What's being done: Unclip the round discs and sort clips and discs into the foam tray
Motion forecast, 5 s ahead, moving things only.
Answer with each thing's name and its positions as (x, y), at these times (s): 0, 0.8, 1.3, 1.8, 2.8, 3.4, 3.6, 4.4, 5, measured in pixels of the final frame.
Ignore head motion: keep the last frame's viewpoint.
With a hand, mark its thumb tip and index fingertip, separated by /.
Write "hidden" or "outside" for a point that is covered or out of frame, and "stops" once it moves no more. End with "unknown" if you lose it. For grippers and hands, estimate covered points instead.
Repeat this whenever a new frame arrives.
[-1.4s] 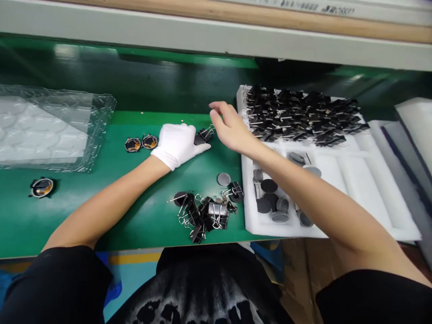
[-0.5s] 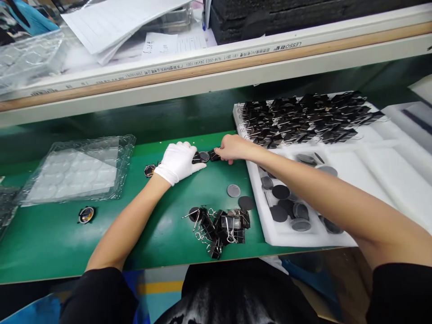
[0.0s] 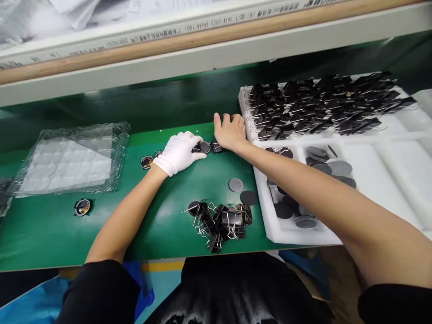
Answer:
watch case with grey disc: (205, 147) (209, 148) (210, 148) (212, 155) (419, 105) (406, 106) (406, 106) hidden hidden
black binder clip: (197, 148) (203, 149) (206, 147) (207, 156) (393, 109) hidden hidden hidden hidden
black binder clip: (217, 147) (218, 147) (215, 146) (211, 151) (410, 107) hidden hidden hidden hidden
round black watch case: hidden hidden hidden hidden hidden hidden (190, 157) (178, 164) (201, 154)
grey round disc: (236, 184) (236, 184) (236, 184) (236, 184) (236, 184) (236, 184) (236, 184) (218, 166) (206, 153)
left hand: (204, 156)/(200, 143) (210, 156)/(207, 142) (211, 156)/(209, 143) (216, 130)/(212, 156) (209, 139)/(207, 144) (212, 157)/(217, 146) (203, 244)/(218, 195) (182, 169)/(179, 153) (210, 161)/(205, 148)
right hand: (215, 116)/(220, 120) (220, 116)/(222, 119) (220, 116)/(221, 119) (217, 148)/(219, 146) (403, 112)/(395, 103) (414, 108)/(416, 98) outside/(431, 109) (251, 182)/(229, 185) (212, 157)/(209, 156)

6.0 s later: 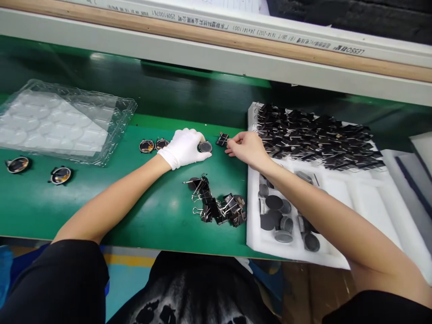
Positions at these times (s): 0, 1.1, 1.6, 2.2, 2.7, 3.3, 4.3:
black binder clip: (222, 140) (220, 153) (221, 153) (216, 151) (200, 150) (194, 145) (197, 143)
black binder clip: hidden hidden hidden (231, 203) (231, 203) (229, 154) (217, 146)
left hand: (210, 154)/(199, 143) (209, 158)/(202, 147) (211, 158)/(205, 147) (212, 158)/(211, 143) (207, 159)/(211, 141) (199, 153)/(201, 138) (204, 151)/(198, 137)
right hand: (222, 143)/(227, 148) (225, 120)/(223, 120) (226, 121)/(224, 125) (223, 119)/(224, 123) (235, 201)/(226, 191) (231, 154)/(229, 148) (217, 152)/(228, 159)

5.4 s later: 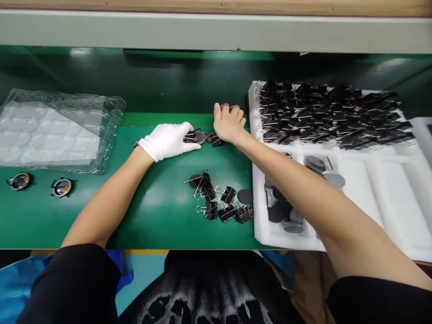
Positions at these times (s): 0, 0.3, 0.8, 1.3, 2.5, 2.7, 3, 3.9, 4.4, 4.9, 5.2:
round black watch case: (200, 138) (202, 138) (209, 140) (211, 140) (376, 141) outside (415, 140) hidden hidden hidden hidden
grey round disc: (200, 137) (202, 138) (209, 140) (211, 140) (377, 139) outside (417, 139) hidden hidden hidden hidden
black binder clip: (191, 137) (193, 138) (201, 141) (205, 141) (358, 140) outside (402, 140) hidden hidden hidden hidden
black binder clip: (215, 140) (216, 139) (219, 139) (219, 139) (414, 141) outside outside hidden hidden hidden hidden
round black watch case: (158, 145) (158, 145) (158, 145) (158, 145) hidden hidden hidden (155, 148) (184, 153) (206, 156) (205, 156)
dark round disc: (244, 196) (244, 196) (244, 196) (244, 196) (244, 196) (244, 196) (244, 196) (244, 196) (244, 194) (212, 154) (206, 155)
left hand: (198, 147)/(189, 132) (200, 148)/(191, 132) (207, 150)/(197, 134) (212, 151)/(201, 134) (254, 138)/(245, 137) (216, 131)/(221, 132) (210, 142)/(216, 142) (160, 158)/(152, 136) (186, 161)/(179, 152) (210, 162)/(208, 152) (211, 162)/(209, 150)
right hand: (216, 107)/(219, 109) (221, 109)/(223, 107) (223, 111)/(224, 108) (223, 109)/(224, 111) (389, 151)/(387, 133) outside (406, 144)/(413, 140) (272, 202)/(259, 194) (248, 199)/(247, 190) (226, 153)/(216, 159) (224, 161)/(208, 161)

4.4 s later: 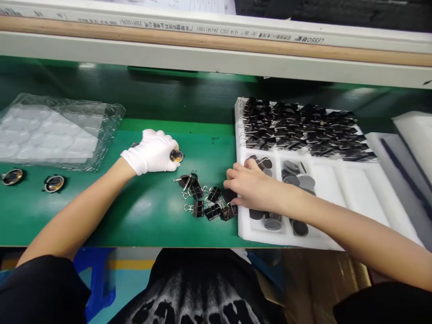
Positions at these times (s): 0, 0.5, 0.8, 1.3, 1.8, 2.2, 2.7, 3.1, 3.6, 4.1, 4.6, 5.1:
round black watch case: (176, 156) (197, 160) (197, 160) (202, 157) (197, 154) (197, 147) (198, 149) (200, 150) (198, 146) (182, 131) (198, 147) (202, 154)
dark round disc: (229, 194) (201, 156) (196, 158) (201, 156) (197, 153) (197, 145) (197, 147) (199, 148) (196, 144) (181, 130) (198, 147) (202, 152)
black binder clip: (215, 194) (215, 194) (215, 194) (215, 195) (217, 147) (213, 149) (210, 151) (210, 151) (209, 149) (189, 142) (191, 158) (192, 150)
black binder clip: (213, 212) (213, 212) (213, 212) (213, 212) (213, 212) (213, 212) (213, 212) (213, 212) (213, 212) (218, 169) (215, 149) (214, 152)
left hand: (178, 164)/(172, 155) (200, 165)/(199, 157) (202, 165)/(200, 155) (206, 164)/(203, 146) (199, 160)/(200, 147) (201, 146)/(202, 136) (203, 147)/(200, 145) (206, 149)/(200, 149) (205, 145)/(199, 142) (195, 132)/(188, 135) (200, 149)/(199, 150) (203, 155)/(201, 150)
right hand: (234, 199)/(233, 191) (213, 156)/(205, 161) (212, 164)/(198, 164) (221, 196)/(211, 190) (217, 148)/(221, 140) (216, 148)/(219, 143) (214, 152)/(217, 148) (213, 152)/(217, 149) (212, 164)/(218, 150) (217, 168)/(223, 168) (219, 152)/(221, 144) (217, 155)/(221, 149)

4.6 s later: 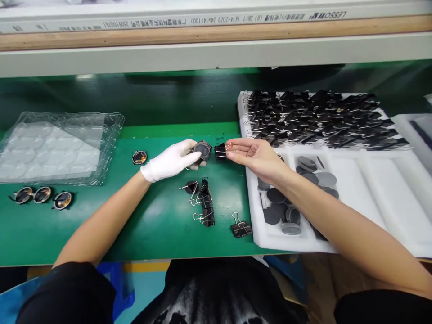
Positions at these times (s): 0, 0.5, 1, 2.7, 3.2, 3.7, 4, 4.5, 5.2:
round black watch case: (202, 150) (207, 156) (209, 157) (430, 153) (411, 154) (406, 156) (403, 157) (399, 158) (399, 158)
dark round disc: (202, 150) (207, 156) (210, 155) (399, 152) (394, 154) hidden hidden hidden hidden
black binder clip: (196, 162) (196, 154) (201, 155) (371, 155) (371, 156) (375, 157) (377, 157) (384, 159) (384, 159)
black binder clip: (221, 151) (219, 154) (218, 155) outside (424, 155) (419, 156) (417, 157) (412, 158) (412, 158)
round black watch case: (140, 157) (140, 157) (140, 157) (140, 157) (140, 157) (141, 159) (181, 156) (197, 150) (197, 151)
grey round disc: hidden hidden hidden hidden hidden hidden (332, 169) (203, 149) (197, 150)
left hand: (205, 153)/(203, 153) (208, 158)/(205, 153) (211, 158)/(208, 154) (192, 136)/(196, 136) (186, 141)/(187, 141) (150, 165)/(139, 150) (186, 161)/(182, 149) (203, 156)/(200, 136) (201, 156)/(202, 139)
right hand: (225, 155)/(226, 144) (224, 158)/(227, 150) (224, 156)/(228, 151) (397, 155)/(381, 150) (398, 156)/(383, 150) (310, 180)/(309, 174) (332, 166)/(330, 165) (200, 149)/(204, 144) (194, 180)/(193, 170)

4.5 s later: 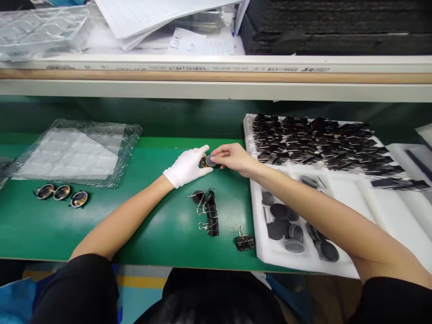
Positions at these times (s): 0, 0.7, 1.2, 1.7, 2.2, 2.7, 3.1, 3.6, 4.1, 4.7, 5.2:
round black watch case: (205, 162) (205, 163) (201, 160) (200, 161) (206, 168) (211, 165) (211, 166) (203, 165) (208, 162) (212, 165) (217, 165)
grey round disc: (211, 161) (205, 162) (201, 159) (200, 160) (206, 167) (211, 164) (211, 165) (203, 164) (208, 162) (211, 165) (216, 165)
black binder clip: (198, 197) (198, 197) (224, 145) (222, 162) (221, 162) (220, 163) (220, 162) (210, 161) (201, 161) (205, 165) (210, 167)
black binder clip: hidden hidden hidden (209, 197) (209, 197) (209, 197) (209, 197) (216, 180) (221, 164) (225, 164) (227, 164)
left hand: (209, 168)/(208, 149) (208, 167)/(209, 152) (204, 164)/(205, 145) (200, 167)/(202, 139) (205, 173)/(209, 146) (211, 171)/(212, 141) (214, 170)/(212, 143) (211, 168)/(208, 156) (202, 168)/(197, 156) (204, 171)/(202, 163) (213, 171)/(206, 163)
right hand: (208, 161)/(212, 157) (201, 190)/(201, 180) (216, 146)/(222, 149) (209, 151)/(209, 145) (220, 137)/(225, 133) (223, 140)/(228, 133) (219, 134)/(221, 134) (218, 178)/(218, 181) (216, 163)/(213, 162) (215, 132)/(216, 130) (220, 132)/(219, 130)

